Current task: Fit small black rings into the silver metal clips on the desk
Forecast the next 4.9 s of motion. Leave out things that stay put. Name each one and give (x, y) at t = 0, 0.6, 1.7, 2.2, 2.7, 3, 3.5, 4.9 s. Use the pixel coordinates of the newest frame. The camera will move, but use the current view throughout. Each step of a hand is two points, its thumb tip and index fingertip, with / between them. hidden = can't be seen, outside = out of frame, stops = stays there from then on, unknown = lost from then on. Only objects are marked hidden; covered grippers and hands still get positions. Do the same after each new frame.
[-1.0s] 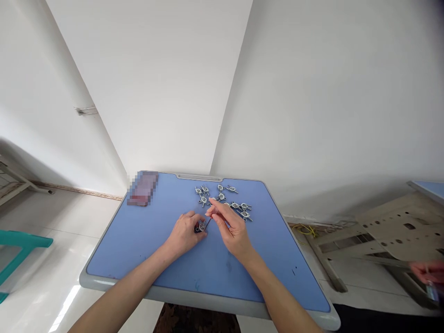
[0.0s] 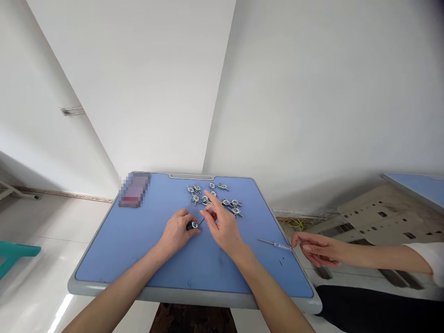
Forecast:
small screwdriver with red and clear handle: (203, 219) (202, 218) (218, 207) (217, 213) (215, 218) (215, 221) hidden hidden
left hand: (197, 229)/(197, 224) (194, 227)/(194, 224) (194, 228)/(191, 226) (194, 226)/(190, 226) (195, 227)/(191, 226) (194, 226)/(191, 219) (189, 222)/(192, 226) (189, 219)/(188, 223)
right hand: (204, 211)/(203, 192) (205, 212)/(205, 193) (210, 208)/(210, 206) (200, 222)/(200, 227) (209, 206)/(210, 222) (215, 200)/(214, 214) (200, 222)/(197, 225) (197, 226)/(203, 229)

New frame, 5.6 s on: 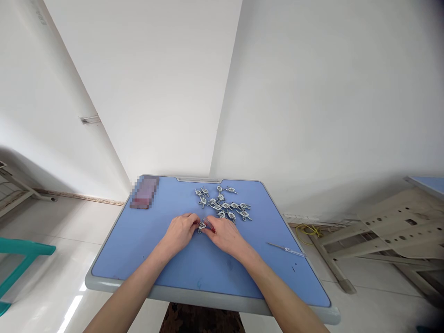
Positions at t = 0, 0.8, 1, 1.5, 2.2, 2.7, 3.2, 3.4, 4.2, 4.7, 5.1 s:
thin silver metal clip piece: hidden hidden hidden hidden hidden hidden hidden hidden hidden (195, 209) (182, 196)
left hand: (194, 223)/(198, 225) (201, 222)/(205, 227) (194, 215)/(197, 218) (181, 228)/(184, 233) (182, 212)/(185, 215) (192, 217)/(195, 211) (202, 230)/(201, 223) (202, 229)/(199, 223) (203, 221)/(204, 220) (195, 211)/(195, 210) (184, 199)/(183, 197)
right hand: (204, 228)/(208, 230) (206, 228)/(212, 231) (206, 228)/(210, 230) (209, 226)/(213, 229) (209, 226)/(212, 229) (208, 226)/(211, 229) (209, 221)/(206, 223) (209, 220)/(209, 225) (205, 220)/(209, 226) (210, 212)/(215, 222) (198, 214)/(197, 218)

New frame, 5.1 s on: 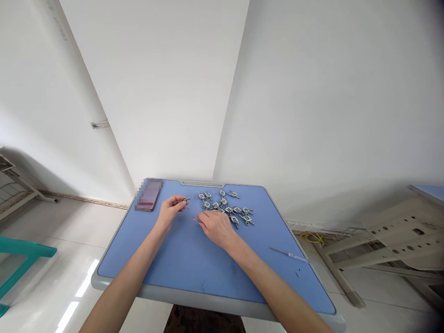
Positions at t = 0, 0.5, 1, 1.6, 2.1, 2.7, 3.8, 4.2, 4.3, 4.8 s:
thin silver metal clip piece: (186, 199) (188, 201) (195, 208) (197, 208) (195, 208) (185, 203) (191, 209) (184, 212) (187, 213) (188, 215)
left hand: (188, 202)/(186, 200) (190, 203)/(189, 202) (198, 210)/(197, 210) (198, 210)/(197, 209) (196, 208)/(194, 210) (187, 205)/(185, 204) (193, 212)/(193, 208) (191, 212)/(192, 213) (191, 214)/(192, 215) (190, 220)/(195, 212)
right hand: (201, 217)/(200, 221) (192, 219)/(191, 224) (200, 208)/(199, 211) (200, 208)/(202, 210) (199, 209)/(197, 212) (202, 211)/(200, 214) (197, 209)/(201, 218) (201, 209)/(201, 210) (206, 208)/(207, 212) (208, 231)/(207, 224)

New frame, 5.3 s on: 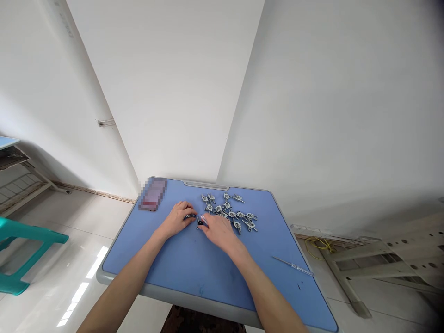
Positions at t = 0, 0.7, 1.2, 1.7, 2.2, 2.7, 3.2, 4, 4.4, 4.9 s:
small screwdriver with red and clear handle: hidden hidden (227, 231) (236, 198) (218, 200) (178, 197) (173, 202) stops
small screwdriver with clear handle: (292, 265) (292, 265) (292, 265) (292, 265) (292, 265) (292, 265) (286, 249) (276, 222) (245, 198) (225, 207)
silver metal clip with black center: (201, 223) hidden hidden hidden hidden (185, 209) stops
silver metal clip with black center: hidden (209, 209) (209, 209) (209, 209) (209, 209) (209, 209) (209, 209) (209, 209) (207, 216) (205, 225)
left hand: (193, 217)/(198, 214) (195, 221)/(201, 219) (187, 213)/(196, 213) (187, 208)/(195, 205) (192, 210)/(200, 199) (174, 202)/(173, 206) (171, 207)/(168, 211) (191, 209)/(196, 205) (208, 214)/(213, 209) (204, 231)/(205, 222)
right hand: (201, 225)/(204, 223) (214, 205)/(215, 209) (217, 200)/(220, 211) (226, 198)/(227, 194) (222, 207)/(215, 206) (223, 199)/(219, 205) (255, 208)/(250, 208) (274, 224)/(273, 222) (242, 195)/(237, 195) (222, 208)/(219, 210)

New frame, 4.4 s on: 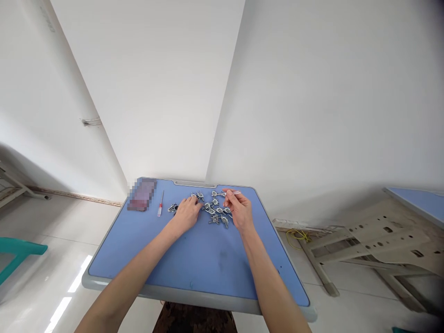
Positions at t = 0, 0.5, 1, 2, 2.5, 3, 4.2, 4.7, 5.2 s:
small screwdriver with clear handle: (231, 193) (213, 202) (207, 210) (205, 216) stops
silver metal clip with black center: (197, 213) (195, 222) stops
left hand: (197, 211)/(202, 206) (194, 227)/(195, 218) (196, 230)/(196, 222) (198, 228)/(198, 223) (199, 229)/(198, 222) (199, 227)/(197, 225) stops
right hand: (228, 191)/(224, 191) (211, 204)/(208, 206) (206, 209)/(204, 211) (205, 212)/(202, 211) (205, 213)/(201, 212) (205, 213)/(201, 207) (204, 212)/(200, 206) (206, 214)/(198, 205) (207, 212)/(200, 202)

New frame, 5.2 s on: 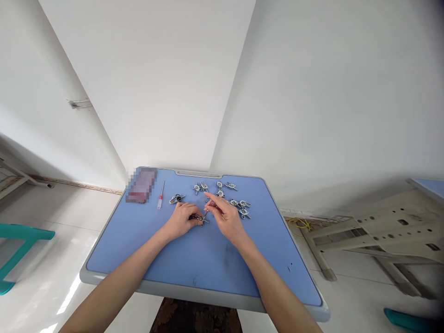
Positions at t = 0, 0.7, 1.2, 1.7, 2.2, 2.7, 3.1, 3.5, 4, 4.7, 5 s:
right hand: (212, 205)/(204, 194) (211, 206)/(204, 191) (211, 206)/(205, 190) (211, 207)/(206, 190) (210, 206)/(205, 189) (213, 203)/(209, 190) (210, 203)/(214, 200) (210, 206)/(204, 199) (210, 205)/(204, 194) (209, 208)/(205, 195) (205, 212)/(197, 200)

